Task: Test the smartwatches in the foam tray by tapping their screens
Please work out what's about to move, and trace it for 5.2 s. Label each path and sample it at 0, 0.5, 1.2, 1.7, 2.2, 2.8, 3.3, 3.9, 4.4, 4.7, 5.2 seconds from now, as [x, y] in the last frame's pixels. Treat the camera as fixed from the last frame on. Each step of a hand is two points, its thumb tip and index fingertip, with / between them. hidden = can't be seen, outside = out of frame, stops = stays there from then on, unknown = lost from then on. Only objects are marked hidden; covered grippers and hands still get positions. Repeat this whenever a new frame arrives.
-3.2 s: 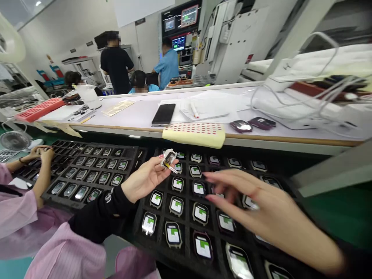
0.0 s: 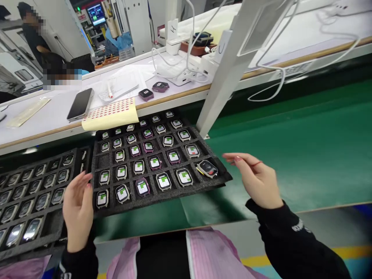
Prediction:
silver smartwatch: [208, 168] [207, 170] [211, 143] [172, 138] [172, 140] [176, 137] [173, 134] [176, 132] [180, 133] [184, 135] [184, 137]
left hand: [92, 184]/[86, 173] [148, 150]/[150, 140] [169, 145]/[166, 133] [181, 148]/[171, 126] [174, 149]/[174, 120] [173, 146]/[175, 119] [176, 143]/[174, 118] [181, 141]/[177, 122] [185, 144]/[181, 120] [195, 144]/[187, 119] [183, 146]/[187, 119]
right hand: [233, 157]/[223, 156] [205, 174]/[202, 161] [209, 142]/[201, 142] [178, 144]/[167, 128] [175, 142]/[167, 127] [175, 142]/[167, 126] [183, 137]/[170, 131] [194, 126]/[187, 127] [192, 130]/[188, 129] [190, 131]/[191, 135] [197, 123]/[178, 127]

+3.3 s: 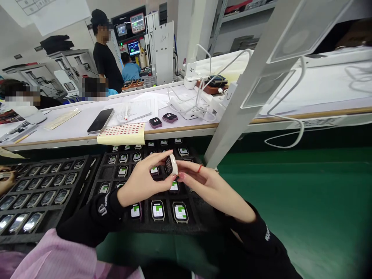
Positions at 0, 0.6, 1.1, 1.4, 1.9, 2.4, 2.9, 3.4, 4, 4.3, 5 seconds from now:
silver smartwatch: [171, 166] [173, 166] [176, 168] [178, 172] [178, 172] [176, 175] [173, 179] [212, 208] [210, 212] stops
left hand: [173, 176]/[175, 151] [176, 176]/[178, 155] [178, 180]/[181, 155] [185, 185]/[185, 156] [178, 181]/[183, 158] [176, 183]/[183, 162] [169, 187]/[177, 166] [181, 255]/[193, 235] [180, 255]/[187, 254] [180, 253]/[187, 252] [177, 249]/[186, 250]
right hand: [178, 173]/[170, 162] [188, 166]/[183, 163] [185, 170]/[185, 165] [183, 171]/[186, 172] [190, 164]/[176, 161] [177, 172]/[177, 165] [173, 189]/[173, 167] [208, 212]/[205, 194] [200, 227]/[182, 209] [193, 224]/[175, 208] [221, 219]/[200, 204]

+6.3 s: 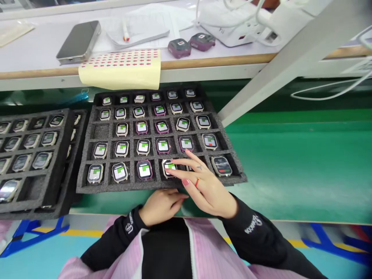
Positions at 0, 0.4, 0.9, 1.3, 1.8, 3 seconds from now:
left hand: [183, 200]/[188, 199] [181, 202]/[187, 200] [169, 203]/[176, 201] [166, 204]/[173, 201] [165, 204]/[171, 202] unknown
right hand: [184, 179]/[165, 171] [180, 164]/[165, 149] [182, 164]/[164, 149] [182, 181]/[161, 169] [154, 181]/[131, 170] [124, 175]/[107, 169]

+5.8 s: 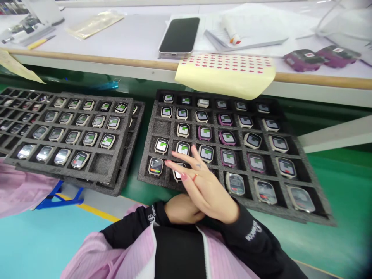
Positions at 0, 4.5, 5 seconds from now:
right hand: [181, 175]/[163, 166] [262, 165]/[236, 155] [303, 168]/[277, 150]

